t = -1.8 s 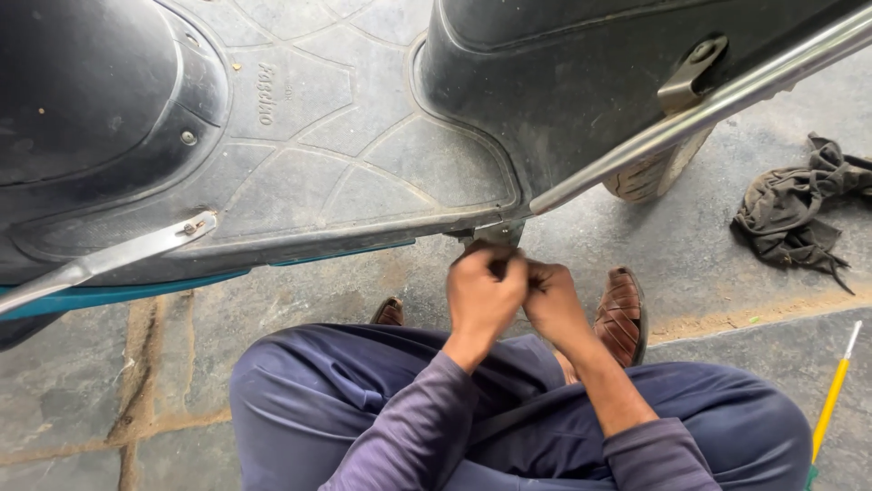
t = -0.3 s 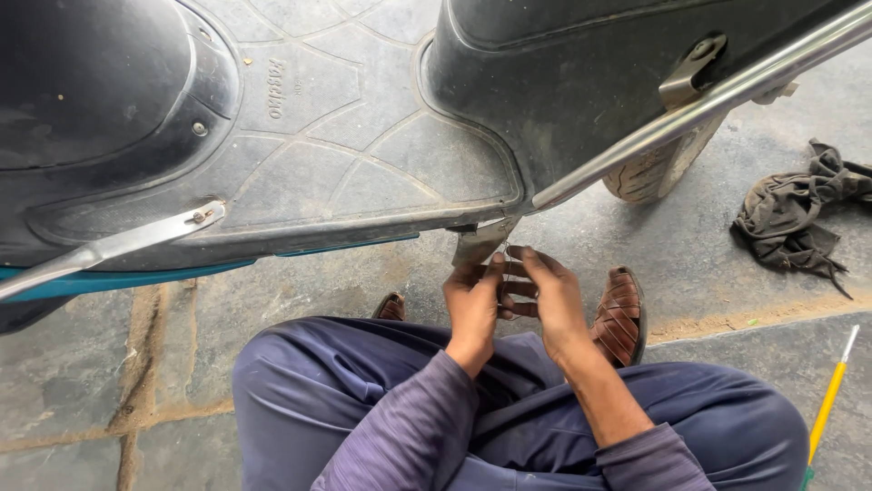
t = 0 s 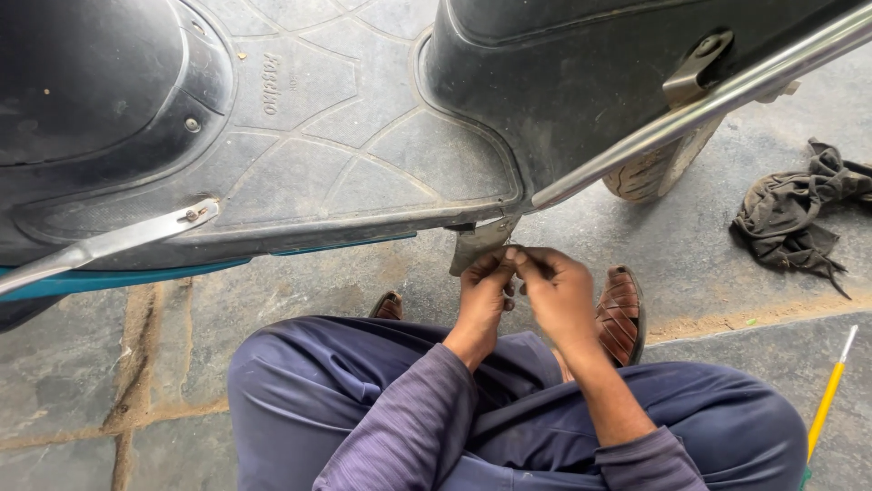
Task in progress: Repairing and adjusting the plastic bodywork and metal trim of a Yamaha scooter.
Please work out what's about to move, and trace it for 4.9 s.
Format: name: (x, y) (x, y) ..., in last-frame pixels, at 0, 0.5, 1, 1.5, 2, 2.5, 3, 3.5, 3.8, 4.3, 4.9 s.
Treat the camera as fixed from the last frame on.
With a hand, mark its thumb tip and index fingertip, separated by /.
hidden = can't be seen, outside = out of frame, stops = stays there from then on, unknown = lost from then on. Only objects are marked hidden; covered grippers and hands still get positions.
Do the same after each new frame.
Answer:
small grey plastic trim panel: (478, 244) (504, 235) (512, 241) (529, 233) (528, 259) (537, 236) (550, 323) (535, 331) (537, 328) (536, 306) (506, 241)
thin metal wire: (508, 240) (528, 237) (508, 221) hidden hidden hidden (517, 218) (513, 217) (512, 217) (513, 204) hidden
left hand: (513, 253)/(521, 257) (487, 242)/(493, 241) (507, 245)/(480, 230) (506, 223)/(518, 232) (511, 224)/(522, 219) (511, 204)/(522, 218) (520, 228)/(494, 204) (515, 241)/(526, 233) (519, 248)/(531, 239) (517, 226)/(517, 210) (504, 218)/(514, 211)
right hand: (515, 255)/(515, 254) (549, 249)/(544, 247) (528, 271)/(527, 266) (515, 238)/(536, 214) (533, 235)/(531, 242) (534, 259)/(529, 242) (539, 265)/(524, 270) (535, 275)/(527, 278) (542, 287)/(546, 282) (537, 261)/(534, 269) (513, 209)/(517, 208)

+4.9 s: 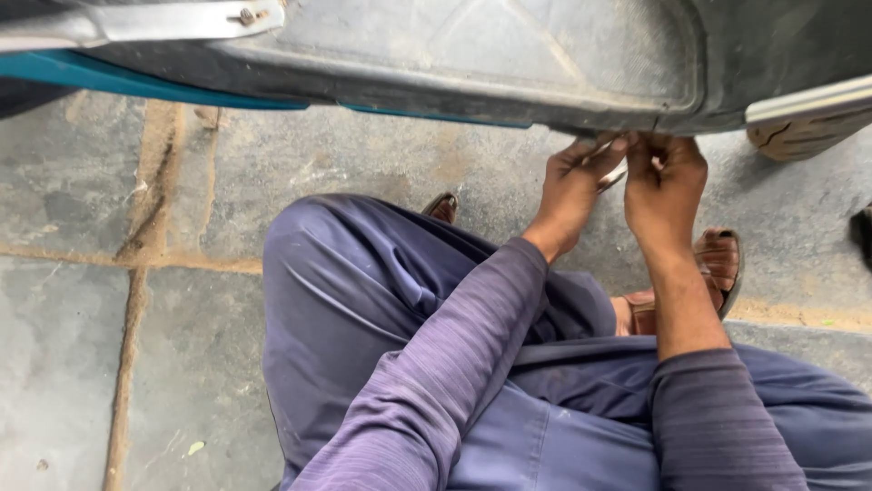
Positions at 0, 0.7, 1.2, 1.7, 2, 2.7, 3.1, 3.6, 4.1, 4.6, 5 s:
small grey plastic trim panel: (613, 175) (642, 210) (620, 213) (607, 250) (594, 265) (726, 257) (683, 200) (711, 198) stops
thin metal wire: hidden hidden (637, 149) (636, 151) (627, 152) (617, 156) (612, 166) (638, 148) (644, 140) (635, 136) (632, 132)
left hand: (618, 145)/(627, 141) (647, 128)/(652, 137) (634, 169)/(617, 136) (640, 189)/(648, 185) (625, 188)/(635, 185) (617, 186)/(617, 186) (616, 200)/(617, 195) (640, 177)/(652, 127) (650, 170)/(622, 112) (658, 147)/(619, 117) (656, 149)/(617, 126)
right hand: (634, 136)/(638, 137) (666, 161)/(656, 141) (647, 223)/(643, 203) (672, 215)/(652, 205) (660, 223)/(637, 212) (839, 264)/(831, 249) (698, 216)/(695, 207) (635, 148)/(627, 141) (647, 131)/(651, 132) (635, 156)/(618, 149) (632, 148)/(618, 138)

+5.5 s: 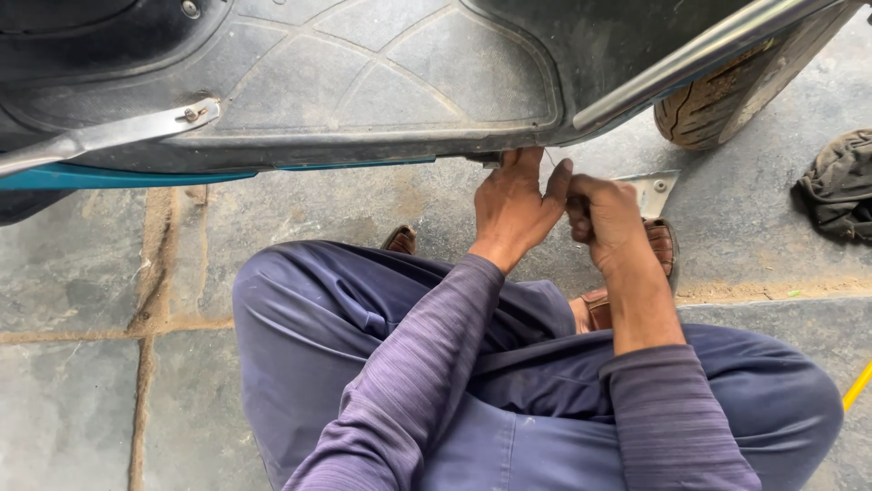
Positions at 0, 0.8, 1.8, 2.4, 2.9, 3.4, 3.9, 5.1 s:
thin metal wire: (550, 158) (552, 153) (559, 152) (556, 151) (547, 152) (546, 157) (530, 156) (540, 154)
left hand: (568, 166)/(544, 137) (577, 184)/(547, 114) (529, 234)/(519, 165) (546, 225)/(522, 165) (515, 138)/(510, 139) (511, 139)/(512, 135) (504, 140)/(506, 153) (496, 136)/(494, 155)
right hand: (569, 182)/(569, 197) (562, 168)/(554, 169) (565, 162)/(562, 176) (563, 166)/(559, 181) (552, 170)/(552, 182) (553, 169)/(546, 183) (531, 168)/(518, 178) (540, 169)/(525, 172)

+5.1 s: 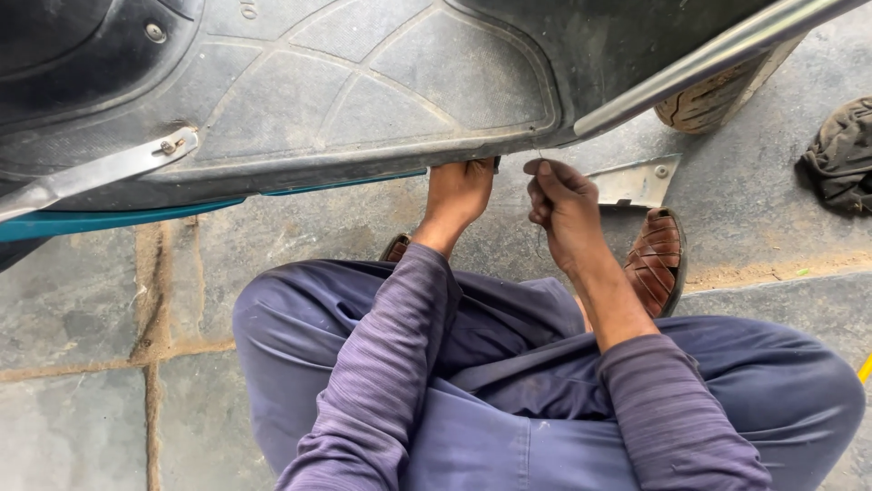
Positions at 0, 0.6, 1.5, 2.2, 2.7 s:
thin metal wire: (540, 155) (542, 154) (539, 154) (531, 150) (557, 154)
left hand: (493, 141)/(491, 159) (488, 137)/(492, 153) (475, 148)/(474, 154) (478, 182)/(457, 192) (542, 193)/(520, 169)
right hand: (541, 171)/(525, 175) (551, 157)/(524, 157) (537, 161)/(517, 170) (532, 157)/(513, 157) (523, 153)/(514, 139)

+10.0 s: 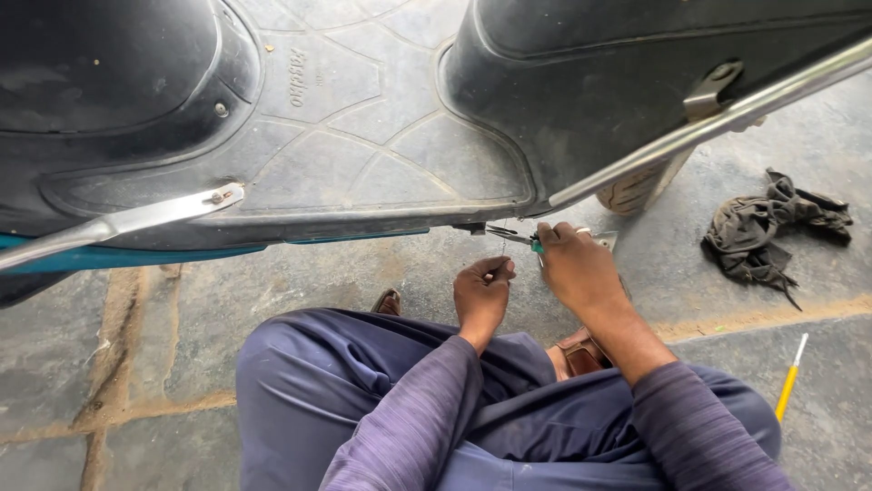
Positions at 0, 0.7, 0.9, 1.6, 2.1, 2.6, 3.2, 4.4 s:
thin metal wire: (504, 247) (506, 247) (509, 249) (507, 222) (513, 222) (503, 229) (502, 226) (507, 220)
green-handled pliers: (529, 241) (525, 233) (532, 230) (529, 301) (571, 277) stops
left hand: (511, 263)/(509, 260) (511, 261)/(508, 258) (507, 258)/(506, 260) (508, 230)/(503, 221) (532, 229)/(507, 218) (507, 236)/(500, 230) (513, 240)/(507, 236) (517, 268)/(510, 251)
right hand: (547, 252)/(546, 226) (517, 245)/(544, 231) (525, 239)/(554, 234) (512, 278)/(527, 280) (505, 230)/(499, 231) (508, 223)/(503, 225) (512, 219)/(506, 218) (509, 222)/(507, 220)

